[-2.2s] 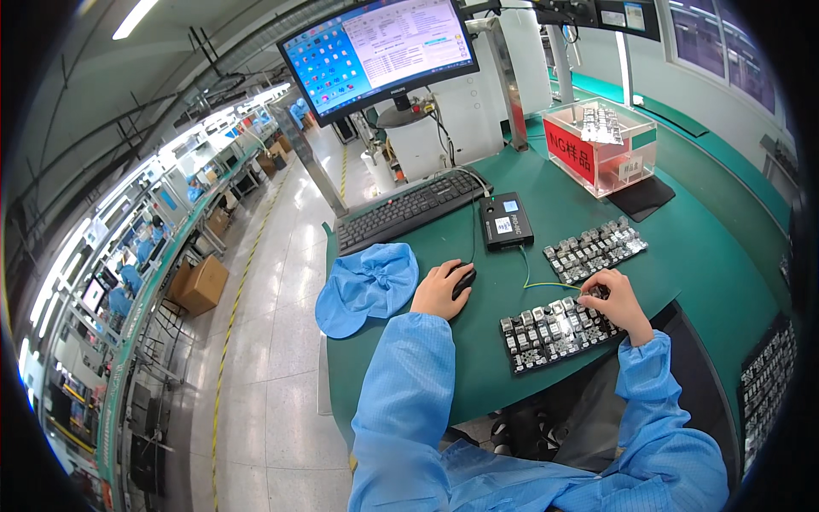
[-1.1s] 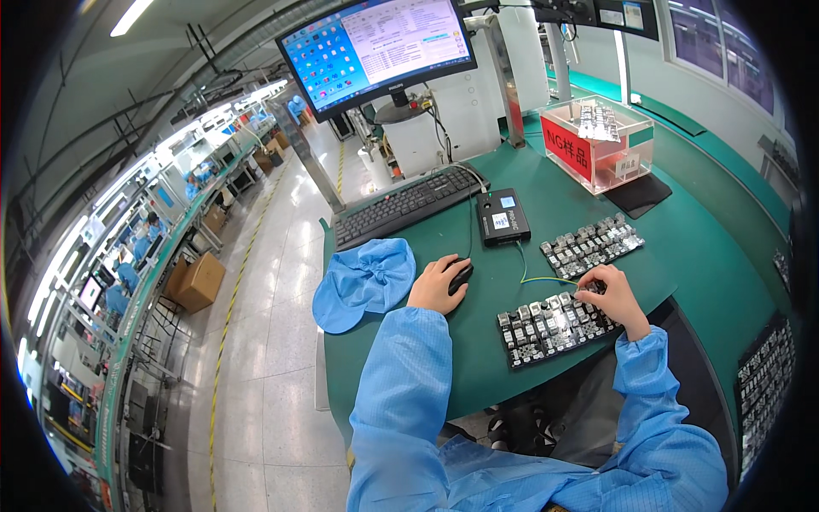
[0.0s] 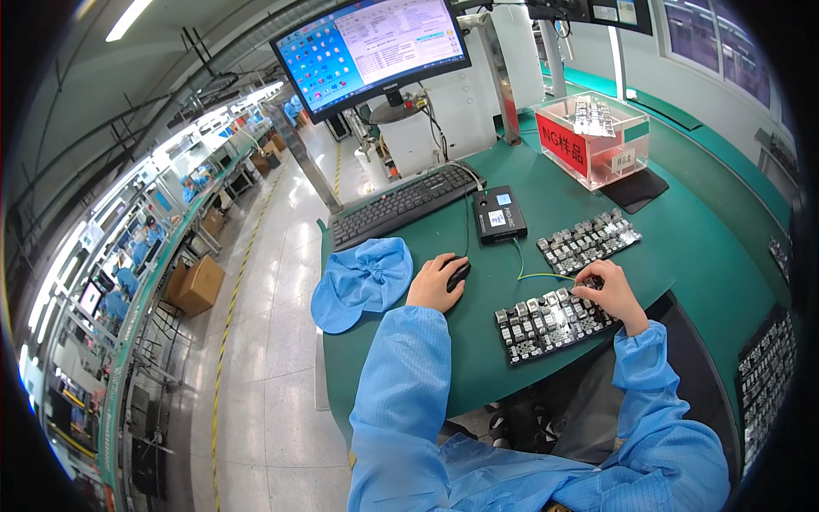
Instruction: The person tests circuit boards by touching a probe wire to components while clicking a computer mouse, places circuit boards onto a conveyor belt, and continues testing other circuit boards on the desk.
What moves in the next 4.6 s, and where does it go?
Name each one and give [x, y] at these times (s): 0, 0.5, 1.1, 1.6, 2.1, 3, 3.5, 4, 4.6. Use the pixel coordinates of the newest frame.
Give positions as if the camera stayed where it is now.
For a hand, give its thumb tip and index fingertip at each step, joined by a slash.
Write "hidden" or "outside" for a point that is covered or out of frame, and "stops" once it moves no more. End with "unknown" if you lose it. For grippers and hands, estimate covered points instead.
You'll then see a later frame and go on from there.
black test probe with green-yellow wire: [589, 282] [590, 284] [590, 283] [591, 283] [591, 282] [612, 268] stops
right hand: [575, 293]/[580, 286] [575, 294]/[580, 287] [577, 294]/[583, 284] [577, 293]/[583, 284] [576, 293]/[580, 286] [595, 274]/[597, 270] [601, 280]/[604, 277] stops

